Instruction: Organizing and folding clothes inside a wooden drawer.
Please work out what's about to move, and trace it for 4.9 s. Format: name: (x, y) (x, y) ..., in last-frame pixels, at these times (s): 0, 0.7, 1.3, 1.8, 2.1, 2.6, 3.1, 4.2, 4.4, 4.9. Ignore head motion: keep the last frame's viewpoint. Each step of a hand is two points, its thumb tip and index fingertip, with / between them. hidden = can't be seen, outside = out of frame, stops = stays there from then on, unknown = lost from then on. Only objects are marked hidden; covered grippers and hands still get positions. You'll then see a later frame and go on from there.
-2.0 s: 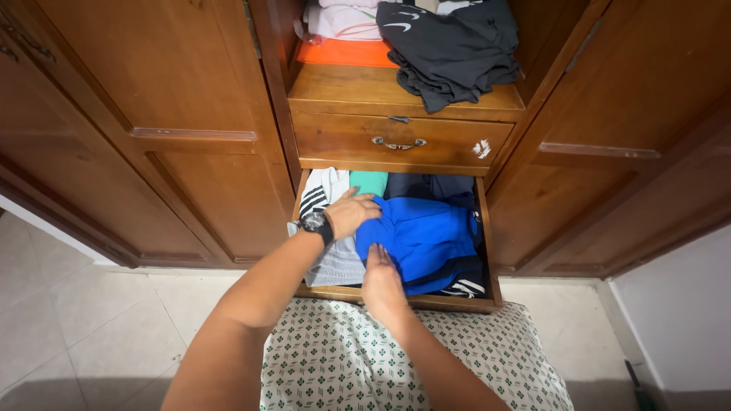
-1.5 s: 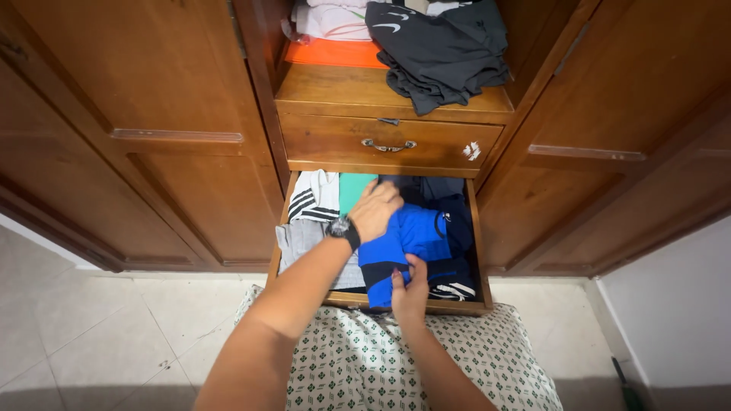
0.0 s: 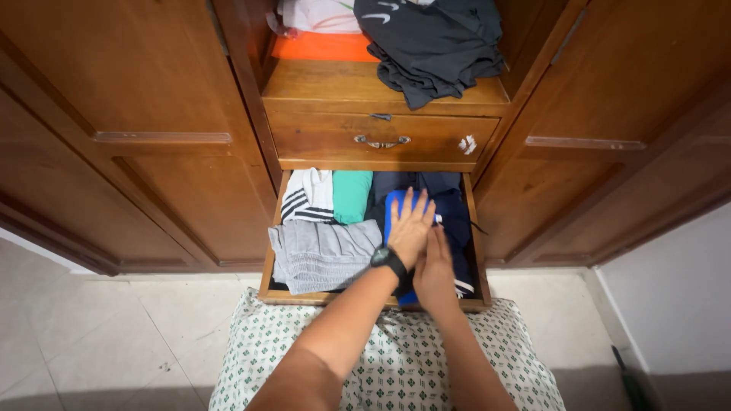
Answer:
blue and black shorts: (411, 242) (403, 244) (380, 222) (337, 205) (337, 217) (343, 220) (347, 221) (349, 218) (350, 222) (346, 225)
left hand: (430, 228)/(432, 201) (412, 218)/(392, 205) (381, 193)/(369, 166) (310, 205)/(283, 188) (335, 216)/(332, 193) (351, 234)/(347, 202) (352, 234)/(349, 202) (355, 225)/(347, 195) (354, 224)/(347, 195) (352, 233)/(340, 201)
right hand: (422, 252)/(432, 229) (411, 261)/(421, 236) (388, 244)/(413, 194) (370, 196)/(374, 181) (364, 205)/(368, 193) (374, 222)/(360, 204) (370, 224)/(358, 205) (360, 230)/(362, 201) stops

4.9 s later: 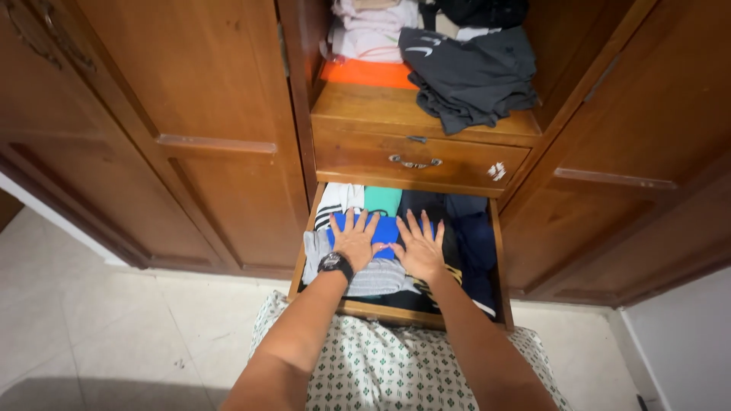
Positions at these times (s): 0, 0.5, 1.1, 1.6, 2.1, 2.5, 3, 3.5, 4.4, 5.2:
blue and black shorts: (386, 236) (384, 234) (404, 221) (404, 221) (404, 221) (404, 221) (404, 221) (404, 221) (404, 221) hidden
dark gray Nike pants: (469, 75) (469, 75) (469, 75) (465, 65) (417, 98) (407, 131) (397, 205) (395, 204) (414, 197) (403, 225)
left hand: (386, 245)/(377, 213) (386, 244)/(376, 213) (447, 144)/(438, 124) (447, 111)/(435, 102) (387, 120)/(379, 105) (364, 133)/(367, 135) (369, 214)/(356, 197) (369, 223)/(364, 187) (353, 179)/(368, 182) (372, 247)/(380, 210)
right hand: (392, 246)/(399, 218) (391, 243)/(398, 216) (466, 134)/(477, 118) (467, 100)/(472, 88) (462, 116)/(473, 110) (443, 153)/(444, 129) (443, 229)/(437, 216) (417, 215)/(437, 183) (481, 183)/(485, 171) (432, 207)/(447, 182)

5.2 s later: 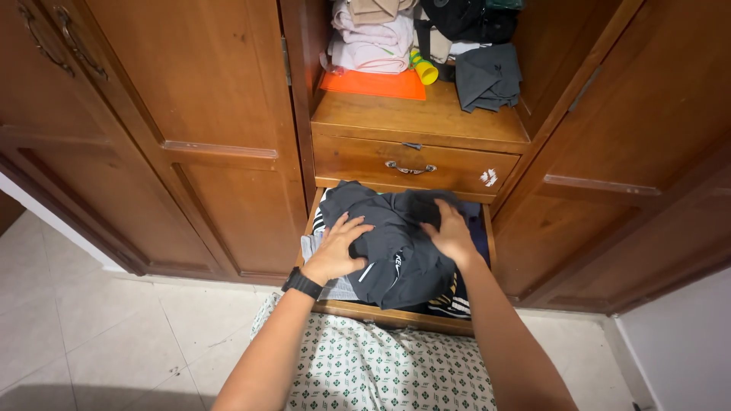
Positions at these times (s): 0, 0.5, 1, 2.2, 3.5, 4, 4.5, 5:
dark gray Nike pants: (394, 242) (400, 245) (392, 248) (404, 253) (390, 250) (388, 249) (390, 253) (386, 248)
left hand: (362, 265)/(371, 228) (340, 242)/(356, 226) (298, 230)/(318, 211) (336, 238)/(304, 211) (312, 218)/(309, 199) (306, 201)/(296, 174) (307, 246)/(283, 226) (415, 305)/(414, 298)
right hand: (423, 224)/(437, 200) (466, 217)/(473, 213) (377, 261)/(391, 208) (350, 318)/(331, 297) (466, 205)/(465, 188) (436, 231)/(432, 219) (407, 315)/(398, 259) (425, 262)/(426, 255)

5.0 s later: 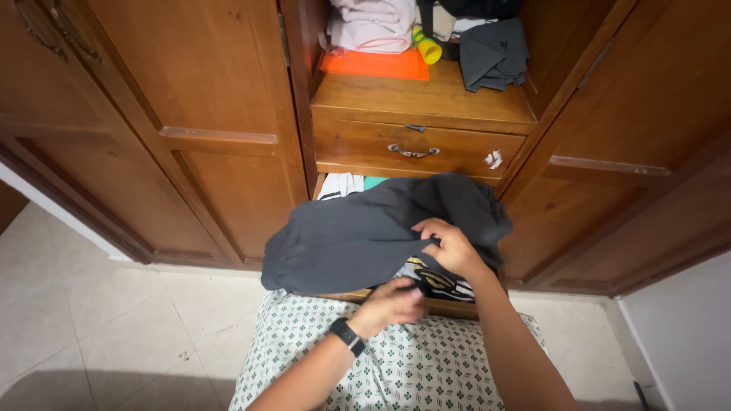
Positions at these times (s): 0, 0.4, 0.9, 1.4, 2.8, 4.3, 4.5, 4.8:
dark gray Nike pants: (386, 234) (387, 225) (386, 189) (415, 172) (435, 114) (455, 112) (453, 112) (447, 126)
left hand: (416, 290)/(415, 284) (391, 237)/(393, 230) (312, 112)/(340, 107) (331, 114)/(352, 99) (357, 26)/(362, 5) outside outside outside
right hand: (425, 248)/(426, 241) (417, 235)/(416, 234) (417, 153)/(407, 138) (453, 118)/(446, 117) (550, 11)/outside unknown

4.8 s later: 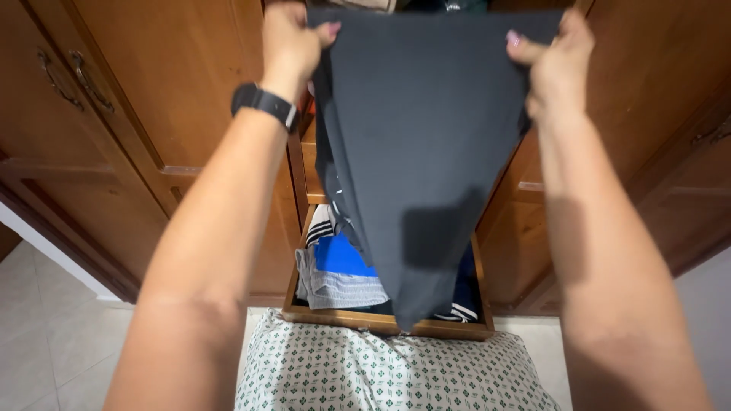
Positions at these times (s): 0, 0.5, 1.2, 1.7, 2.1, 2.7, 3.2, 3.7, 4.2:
dark gray Nike pants: (417, 154) (411, 167) (428, 127) (412, 166) (391, 224) (392, 270) (392, 256) (394, 273) (396, 244)
left hand: (335, 24)/(331, 18) (356, 58)/(340, 22) outside outside (331, 132)/(327, 123) (333, 273)/(333, 267) (335, 194)/(322, 177) (354, 211)/(353, 187) (355, 192)/(353, 175)
right hand: (511, 33)/(537, 3) (494, 66)/(512, 20) outside (517, 5)/outside (471, 144)/(470, 137) (457, 279)/(452, 273) (454, 215)/(458, 195) (440, 212)/(440, 190) (453, 190)/(440, 177)

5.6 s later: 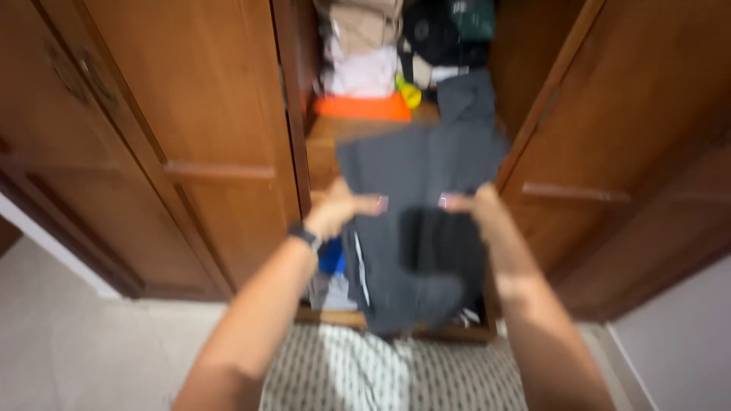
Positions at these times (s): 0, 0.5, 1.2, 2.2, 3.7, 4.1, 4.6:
dark gray Nike pants: (417, 223) (433, 148) (429, 229) (403, 263) (414, 168) (396, 258) (388, 244)
left hand: (378, 198)/(373, 168) (372, 182)/(366, 158) (363, 164)/(363, 167) (342, 288)/(350, 278) (350, 134)/(354, 129) (337, 274)/(342, 274) (340, 217)/(341, 223)
right hand: (453, 196)/(461, 171) (464, 188)/(475, 173) (470, 171)/(464, 171) (457, 287)/(452, 280) (478, 150)/(482, 143) (448, 281)/(444, 276) (421, 226)/(423, 206)

